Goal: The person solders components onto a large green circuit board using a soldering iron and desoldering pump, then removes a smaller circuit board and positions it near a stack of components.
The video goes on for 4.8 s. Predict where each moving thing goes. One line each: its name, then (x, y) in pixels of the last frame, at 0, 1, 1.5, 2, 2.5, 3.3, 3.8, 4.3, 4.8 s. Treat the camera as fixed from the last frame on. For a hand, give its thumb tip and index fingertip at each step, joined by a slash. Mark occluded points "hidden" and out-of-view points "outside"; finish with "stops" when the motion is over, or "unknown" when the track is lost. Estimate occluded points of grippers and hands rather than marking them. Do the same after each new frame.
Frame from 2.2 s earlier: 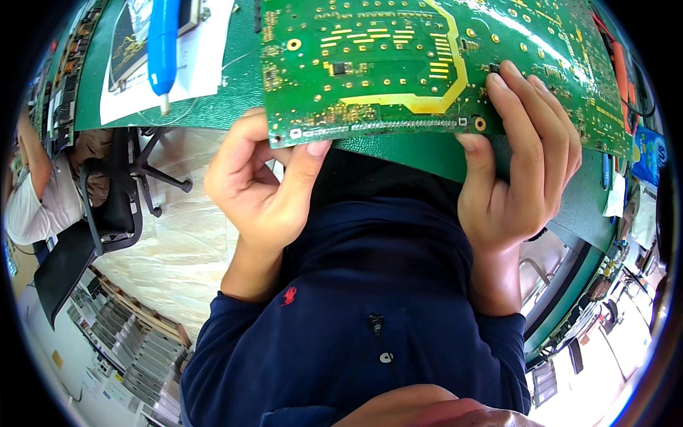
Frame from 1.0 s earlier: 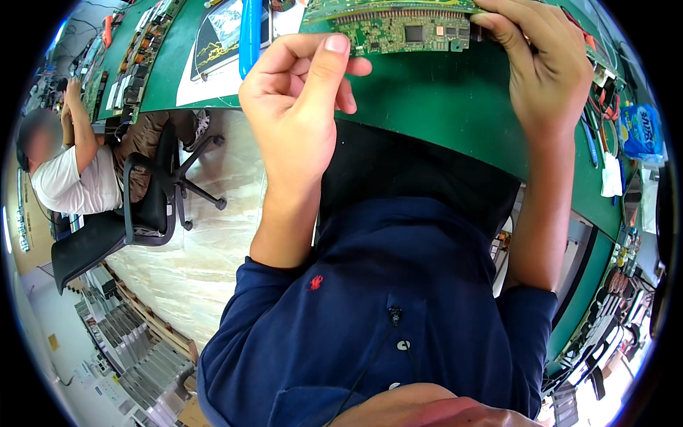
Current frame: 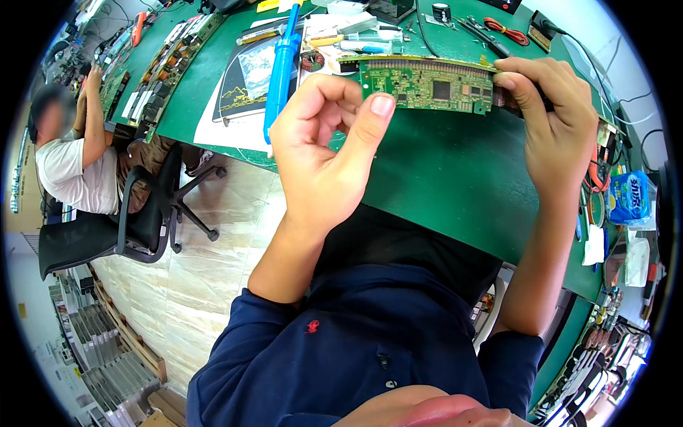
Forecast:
large green circuit board: (443, 66) (457, 77) (454, 82) (453, 81) (451, 84) (445, 83) (451, 47) (457, 18) (440, 4)
left hand: (388, 103)/(363, 109) (475, 127)/(498, 140) (473, 143)/(486, 138) (468, 134)/(491, 141) (470, 129)/(485, 152) (387, 139)/(327, 114) (372, 61)/(328, 40) outside/(350, 9) outside
right hand: (500, 71)/(503, 70) (500, 87)/(507, 79) (495, 90)/(502, 82) (498, 90)/(504, 83) (498, 95)/(504, 89) (483, 96)/(496, 98) (492, 40)/(495, 41) outside (441, 11)/outside

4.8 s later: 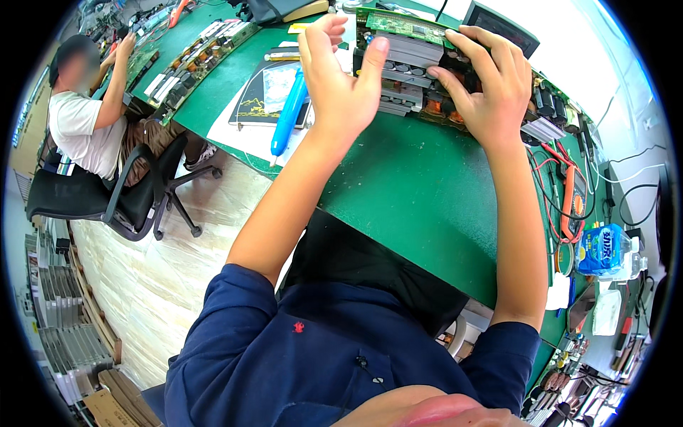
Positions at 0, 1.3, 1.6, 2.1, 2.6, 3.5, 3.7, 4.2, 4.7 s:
large green circuit board: (440, 62) (444, 68) (446, 68) (451, 70) (452, 72) (443, 72) (442, 71) (442, 70) (448, 71)
left hand: (389, 42)/(355, 26) (394, 59)/(392, 32) (394, 59)/(390, 32) (389, 60)/(378, 29) (384, 58)/(360, 34) (386, 59)/(379, 35) (388, 60)/(381, 36) (389, 62)/(379, 42) (391, 66)/(364, 35)
right hand: (440, 67)/(454, 35) (433, 67)/(446, 42) (435, 67)/(448, 44) (449, 60)/(458, 50) (451, 61)/(466, 40) (443, 62)/(450, 51) (442, 61)/(450, 53) (444, 64)/(456, 58) (444, 63)/(463, 52)

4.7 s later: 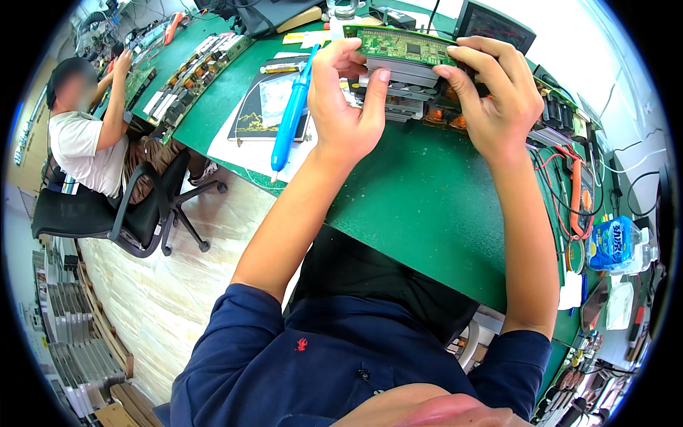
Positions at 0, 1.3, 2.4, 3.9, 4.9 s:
large green circuit board: (443, 73) (440, 74) (440, 78) (432, 104) (422, 58)
left hand: (385, 73)/(353, 43) (381, 72)/(367, 49) (374, 49)/(344, 42) (397, 117)/(341, 77) (379, 76)/(353, 56)
right hand: (438, 65)/(457, 52) (438, 72)/(451, 64) (429, 65)/(455, 40) (427, 124)/(446, 98) (391, 86)/(375, 58)

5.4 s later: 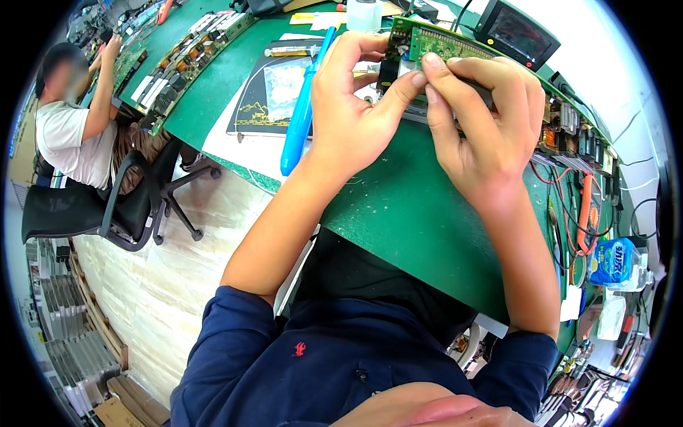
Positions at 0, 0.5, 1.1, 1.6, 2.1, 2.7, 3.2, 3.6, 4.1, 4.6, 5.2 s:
large green circuit board: (486, 66) (435, 61) (432, 55) (462, 68) (475, 76) (458, 86) (468, 96) (467, 94) (468, 96) (455, 99) (453, 96)
left hand: (424, 80)/(396, 51) (426, 84)/(394, 51) (427, 81)/(396, 50) (427, 86)/(395, 55) (429, 93)/(394, 61) (430, 107)/(390, 65) (433, 113)/(390, 67) unknown
right hand: (437, 89)/(435, 64) (442, 75)/(444, 49) (436, 74)/(445, 53) (447, 105)/(451, 74) (447, 105)/(450, 84) (458, 108)/(465, 81) (447, 114)/(483, 68) (441, 113)/(482, 67) (433, 114)/(472, 63) (432, 110)/(439, 68) (437, 105)/(445, 65)

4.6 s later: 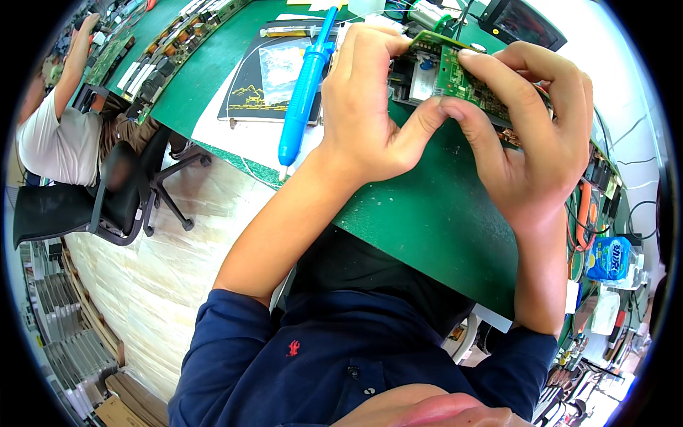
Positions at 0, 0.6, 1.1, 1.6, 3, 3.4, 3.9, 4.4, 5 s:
large green circuit board: (480, 91) (477, 87) (467, 84) (501, 116) (476, 171) (468, 179) (460, 189) (476, 189) (484, 179)
left hand: (448, 103)/(406, 49) (445, 98)/(411, 46) (450, 102)/(408, 51) (431, 126)/(402, 69) (391, 230)/(384, 222) (379, 227)/(367, 228) (369, 228)/(363, 221) (358, 223)/(352, 215) (343, 220)/(334, 208)
right hand: (455, 100)/(470, 56) (461, 95)/(476, 53) (464, 95)/(467, 54) (512, 157)/(551, 105) (477, 227)/(506, 198) (473, 235)/(496, 210) (465, 240)/(492, 227) (543, 266)/(566, 263) (562, 278)/(566, 279)

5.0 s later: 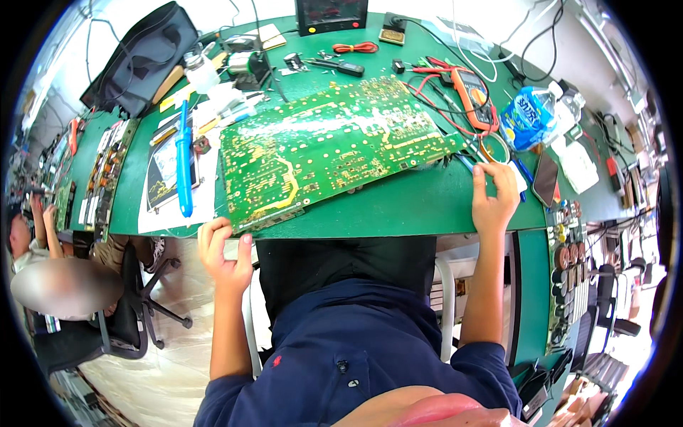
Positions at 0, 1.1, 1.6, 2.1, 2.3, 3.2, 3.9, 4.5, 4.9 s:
blue desoldering pump: (184, 155) (187, 152) (288, 272) (308, 282) (324, 276) (333, 268) (319, 255) stops
left hand: (244, 235)/(233, 230) (195, 152)/(185, 153) (286, 286)/(268, 272) (317, 279)/(309, 275) (328, 276)/(324, 271) (332, 272)/(333, 264) (327, 261)/(324, 237) (330, 268)/(329, 238) (333, 269)/(327, 240)
right hand: (476, 168)/(480, 166) (474, 159)/(477, 160) (474, 270)/(414, 190) (356, 289)/(347, 271) (351, 284)/(345, 269) (347, 227)/(328, 234) (382, 226)/(369, 226) (371, 254)/(378, 231) (332, 354)/(299, 323)

